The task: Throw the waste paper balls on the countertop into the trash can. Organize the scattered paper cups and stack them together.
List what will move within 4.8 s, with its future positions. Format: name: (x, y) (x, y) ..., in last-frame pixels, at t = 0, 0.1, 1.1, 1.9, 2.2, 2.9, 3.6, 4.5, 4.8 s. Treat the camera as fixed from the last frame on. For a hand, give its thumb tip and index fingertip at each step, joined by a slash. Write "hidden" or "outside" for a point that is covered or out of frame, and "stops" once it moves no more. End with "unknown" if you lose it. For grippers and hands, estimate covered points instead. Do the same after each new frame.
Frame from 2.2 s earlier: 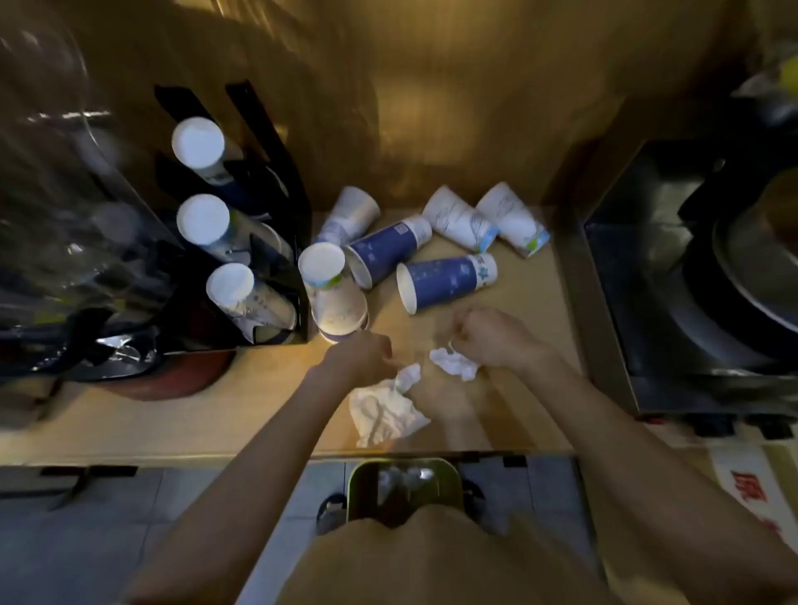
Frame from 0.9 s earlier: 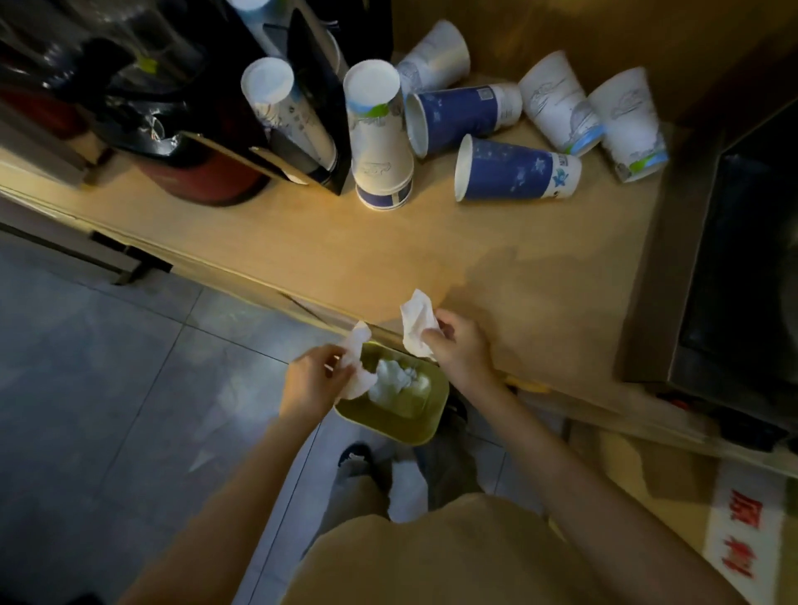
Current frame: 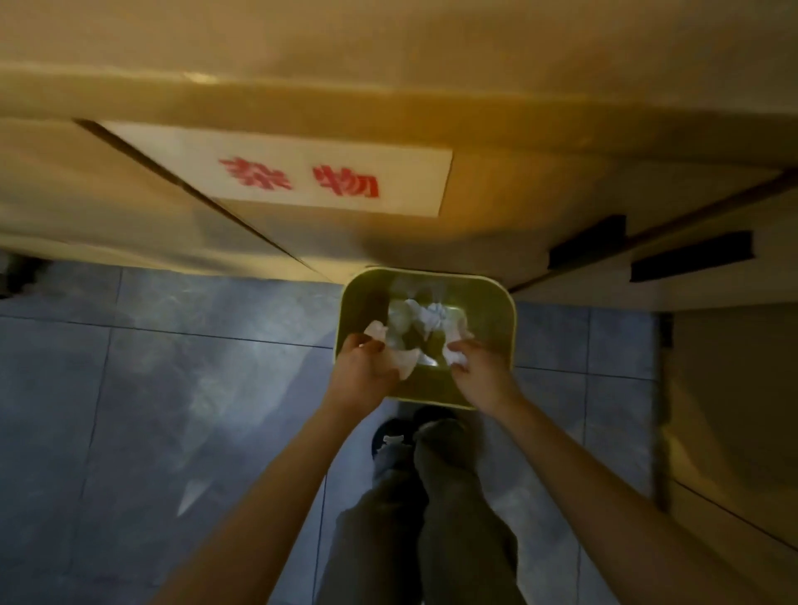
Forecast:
large crumpled white paper: (394, 353) (401, 347) (417, 354) hidden hidden hidden hidden hidden hidden
small crumpled white paper: (455, 343) (452, 342) (486, 371) hidden hidden hidden hidden hidden hidden
left hand: (394, 369)/(381, 345) (401, 360)/(390, 340) (393, 233)/(379, 231) unknown
right hand: (452, 362)/(447, 342) (447, 364)/(444, 344) (577, 192)/(572, 223) unknown

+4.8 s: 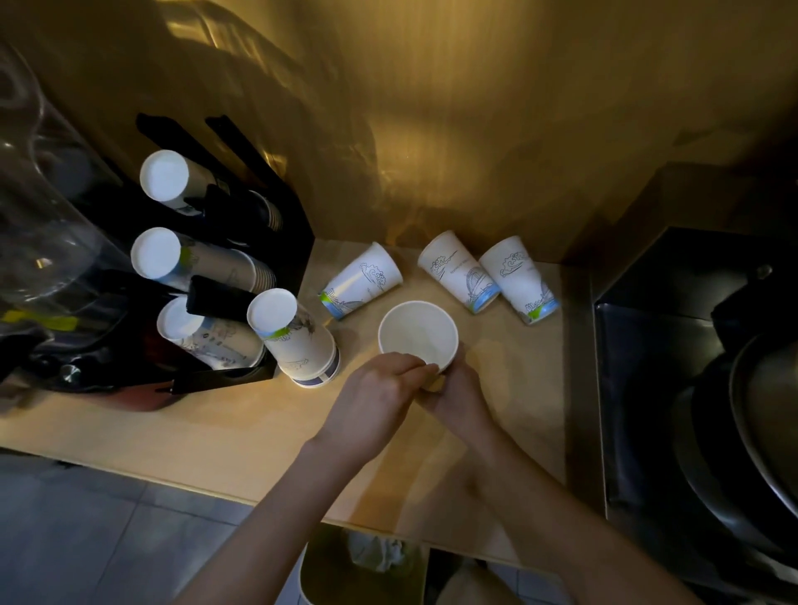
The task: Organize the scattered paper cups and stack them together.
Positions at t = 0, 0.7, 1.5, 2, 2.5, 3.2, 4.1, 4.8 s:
blue paper cup with star logo: (434, 380) (348, 421) hidden hidden (347, 400) (347, 400) hidden hidden
blue paper cup with QR code: (418, 336) (319, 379) (315, 385) stops
white paper cup with blue base: (458, 271) (458, 271) (458, 271) (455, 269) (461, 277) (448, 342) (455, 333) hidden
white paper cup with blue-green base: (519, 279) (519, 279) (519, 279) (508, 277) (510, 282) (501, 274) (451, 308) (432, 280)
white paper cup with blue base: (360, 281) (360, 281) (360, 281) (360, 281) (360, 281) (360, 281) (360, 281) (364, 258)
left hand: (416, 397)/(434, 378) (321, 438)/(336, 421) (450, 284)/(447, 286) (477, 256)/(454, 269) (490, 302)/(446, 279) (477, 354)/(435, 309) (427, 341)/(406, 318) (369, 277)/(337, 239)
right hand: (402, 390)/(429, 347) (328, 432)/(346, 379) (523, 287)/(531, 267) (510, 300)/(542, 272) (508, 306)/(534, 276) (447, 317)/(476, 276) (435, 342)/(469, 287) (423, 306)/(451, 258)

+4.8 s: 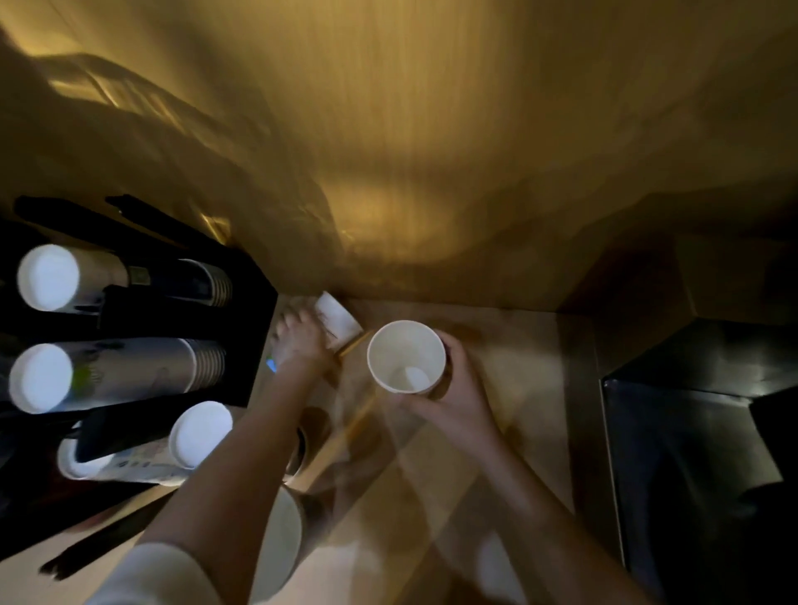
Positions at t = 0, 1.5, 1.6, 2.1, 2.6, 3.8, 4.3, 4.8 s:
white paper cup with blue base: (329, 324) (414, 372) (414, 382) (419, 400) (408, 411) stops
short stack of white paper cups: (209, 434) (209, 434) (209, 434) (209, 434) (209, 434) (261, 382) (293, 359) (410, 327)
short stack of blue paper cups: hidden hidden hidden hidden hidden (252, 428) (247, 365) (231, 375)
left hand: (336, 346)/(297, 303) (439, 428)/(378, 360) (439, 430)/(365, 355) (441, 434)/(384, 369) (292, 435)/(306, 425) (213, 431)/(240, 426) (166, 413)/(173, 379) (119, 447)/(124, 422)
right hand: (395, 399)/(427, 334) (403, 441)/(429, 361) (406, 445)/(428, 365) (408, 457)/(432, 375) (404, 403)/(383, 368) (262, 349)/(279, 310) (374, 311)/(361, 315) (480, 318)/(446, 325)

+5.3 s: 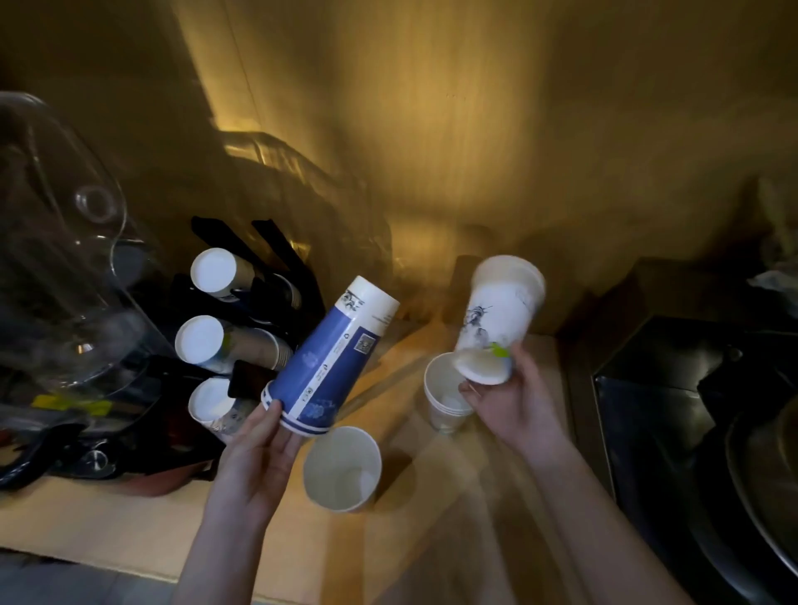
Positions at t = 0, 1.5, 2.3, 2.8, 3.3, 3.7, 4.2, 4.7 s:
short stack of white paper cups: (496, 316) (458, 372) stops
short stack of blue paper cups: (330, 358) (353, 375) (349, 437) (326, 400) (309, 434) (337, 465) (350, 452) (351, 409)
left hand: (283, 403)/(296, 392) (309, 465)/(331, 430) (305, 568)/(314, 375) (340, 469)/(280, 335) (327, 477)/(285, 363) (367, 514)/(317, 419) (374, 498)/(320, 412) (394, 437)/(307, 373)
right hand: (507, 351)/(473, 333) (340, 424)/(354, 366) (361, 378)/(328, 427) (365, 371)/(329, 446) (355, 388)/(332, 380) (366, 440)/(351, 424) (393, 423)/(374, 425) (380, 373)/(340, 420)

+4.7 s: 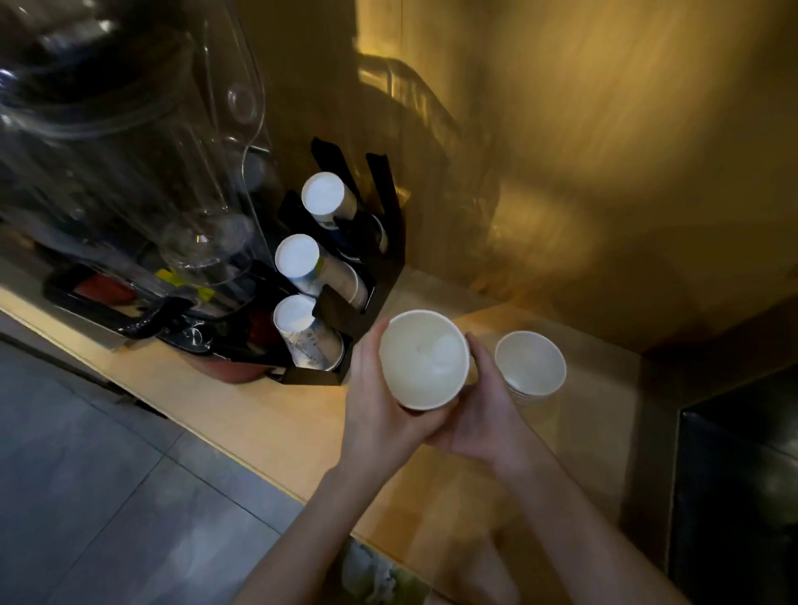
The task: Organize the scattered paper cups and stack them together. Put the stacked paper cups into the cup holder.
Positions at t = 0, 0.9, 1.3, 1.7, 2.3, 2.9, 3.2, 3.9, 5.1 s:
blue paper cup with star logo: hidden (319, 85) (323, 104) (326, 158) (329, 182) (330, 196) stops
short stack of white paper cups: (530, 364) (530, 364) (530, 364) (530, 364) (530, 364) (530, 364) (530, 364) (529, 364) (236, 345)
short stack of blue paper cups: (424, 361) (297, 173) (309, 177) hidden hidden hidden hidden hidden hidden
left hand: (462, 400)/(394, 313) (265, 153)/(299, 145) (270, 153)/(287, 147) (280, 147)/(307, 148) (318, 193)/(321, 168) (436, 241)/(434, 248) (517, 365)/(516, 319) (541, 397)/(522, 317) (206, 275)/(243, 283)
right hand: (459, 336)/(408, 368) (280, 160)/(355, 101) (288, 172)/(353, 110) (310, 213)/(353, 147) (329, 207)/(344, 209) (462, 331)/(446, 327) (504, 420)/(484, 415) (537, 379)/(501, 378) (210, 348)/(244, 266)

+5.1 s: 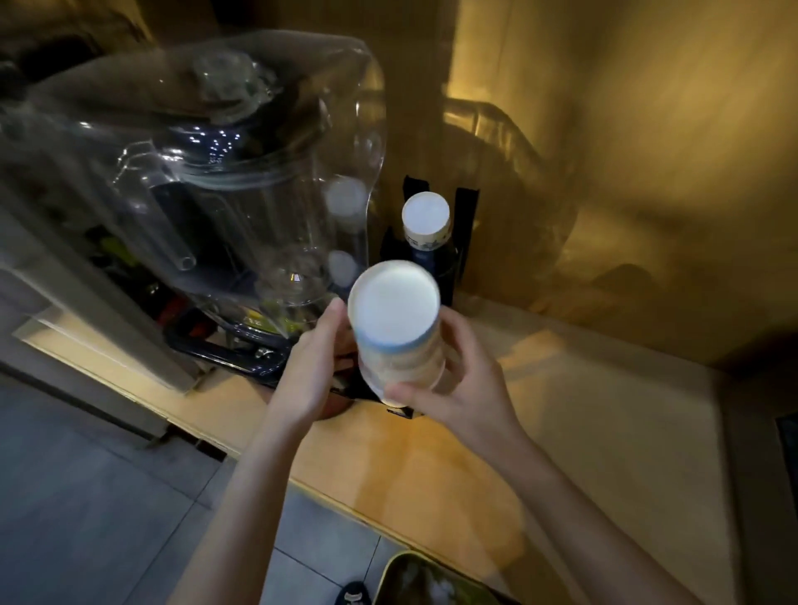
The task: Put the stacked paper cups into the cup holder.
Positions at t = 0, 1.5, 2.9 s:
white paper cup with blue base: (397, 327) (427, 374) (390, 376)
short stack of white paper cups: (401, 383) (373, 360) hidden
left hand: (343, 314)/(372, 320) (364, 339)/(378, 340) (381, 373)/(378, 340)
right hand: (385, 388)/(420, 304) (381, 401)/(417, 366) (363, 404)/(399, 354)

